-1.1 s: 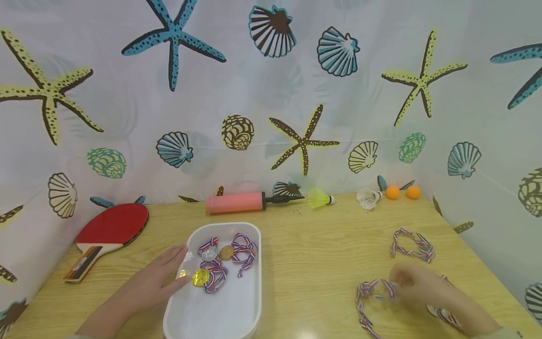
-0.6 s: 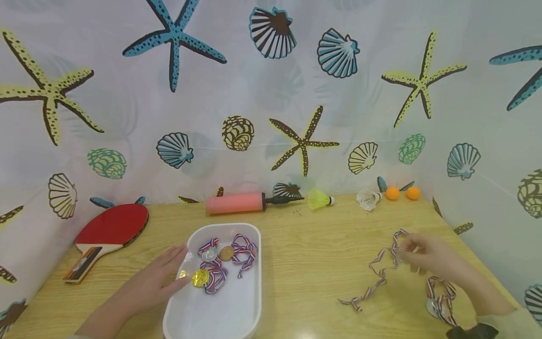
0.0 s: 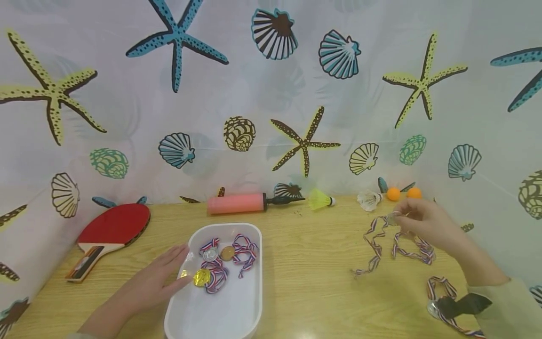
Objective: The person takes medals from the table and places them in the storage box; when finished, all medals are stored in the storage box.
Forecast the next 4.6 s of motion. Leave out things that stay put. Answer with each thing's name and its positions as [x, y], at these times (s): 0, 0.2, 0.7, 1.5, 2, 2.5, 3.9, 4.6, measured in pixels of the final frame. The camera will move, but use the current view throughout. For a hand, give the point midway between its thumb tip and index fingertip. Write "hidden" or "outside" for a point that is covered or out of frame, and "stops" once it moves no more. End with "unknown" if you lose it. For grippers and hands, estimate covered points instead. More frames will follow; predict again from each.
silver medal with striped ribbon: [392, 218] [387, 211] [372, 204] [357, 206] [347, 207] [327, 200] [232, 248] [241, 260]
right hand: [366, 214] [361, 206] [348, 197] [332, 198] [323, 197] [304, 191] [218, 236] [226, 248]

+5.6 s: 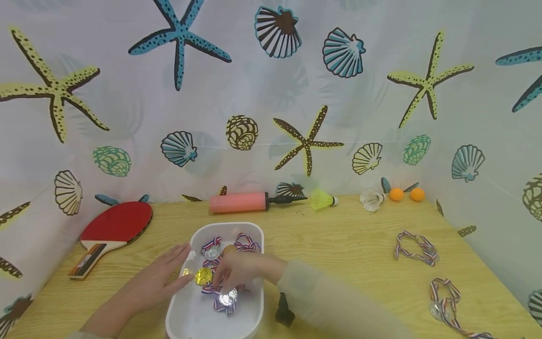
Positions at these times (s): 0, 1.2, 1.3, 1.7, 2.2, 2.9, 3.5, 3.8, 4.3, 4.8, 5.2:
silver medal with striped ribbon: [228, 297] [243, 274] stops
right hand: [211, 277] [229, 259] [229, 259] [227, 261] [236, 228] [356, 214] [407, 243] [404, 247] [395, 244] [393, 245] [389, 243]

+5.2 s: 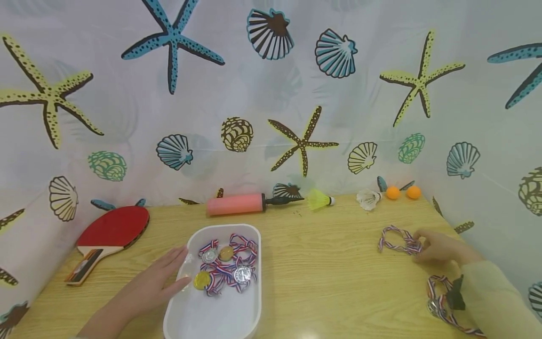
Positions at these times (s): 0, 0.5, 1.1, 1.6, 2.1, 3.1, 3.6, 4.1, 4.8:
silver medal with striped ribbon: [420, 248] [420, 247] [418, 244] [424, 230] [426, 212] [407, 175] [384, 173] [357, 171] [309, 164]
right hand: [386, 242] [387, 243] [390, 242] [391, 226] [393, 206] [379, 179] [361, 177] [339, 175] [298, 166]

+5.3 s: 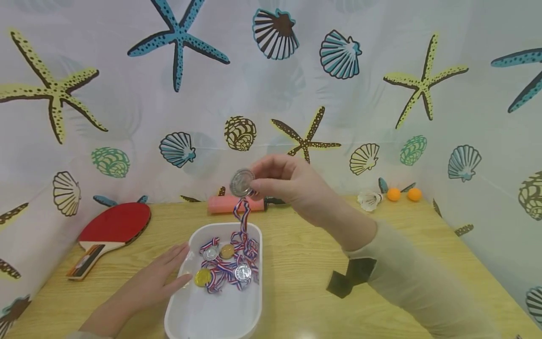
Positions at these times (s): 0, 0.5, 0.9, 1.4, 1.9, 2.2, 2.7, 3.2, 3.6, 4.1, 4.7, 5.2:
silver medal with striped ribbon: [242, 183] [188, 248] [191, 277] [195, 309] [197, 324] stops
right hand: [238, 183] [192, 236] [194, 261] [197, 286] [198, 301] [199, 302] [198, 297] [222, 260] [289, 230] [386, 234] [400, 285] [399, 286]

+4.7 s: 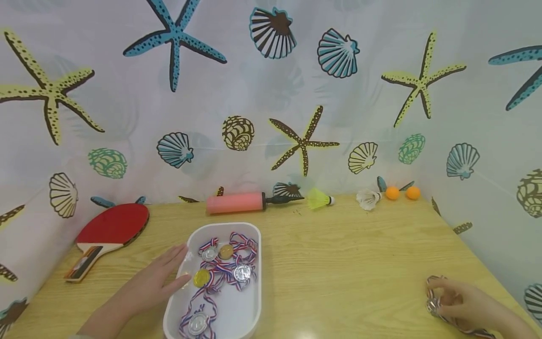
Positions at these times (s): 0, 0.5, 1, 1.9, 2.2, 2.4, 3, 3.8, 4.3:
silver medal with striped ribbon: [434, 305] [435, 308] [439, 314] [433, 285] [429, 274] [422, 263] [406, 233] [369, 193] [342, 183]
right hand: [399, 284] [398, 285] [402, 295] [410, 267] [402, 251] [396, 243] [383, 224] [347, 193] [323, 183]

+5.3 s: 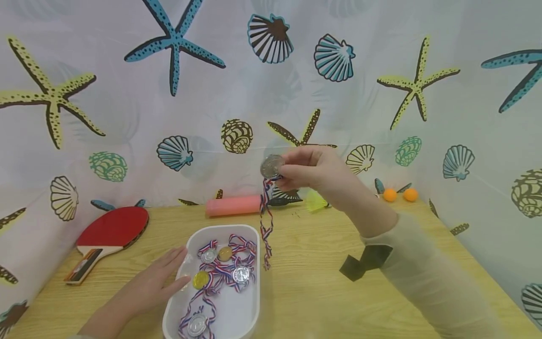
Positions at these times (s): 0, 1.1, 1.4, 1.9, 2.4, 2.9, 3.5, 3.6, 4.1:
silver medal with striped ribbon: [273, 167] [231, 173] [227, 204] [227, 261] [231, 286] [230, 326] [229, 322] [229, 320] hidden
right hand: [264, 170] [231, 177] [225, 202] [224, 249] [226, 270] [226, 305] [222, 297] [223, 295] unknown

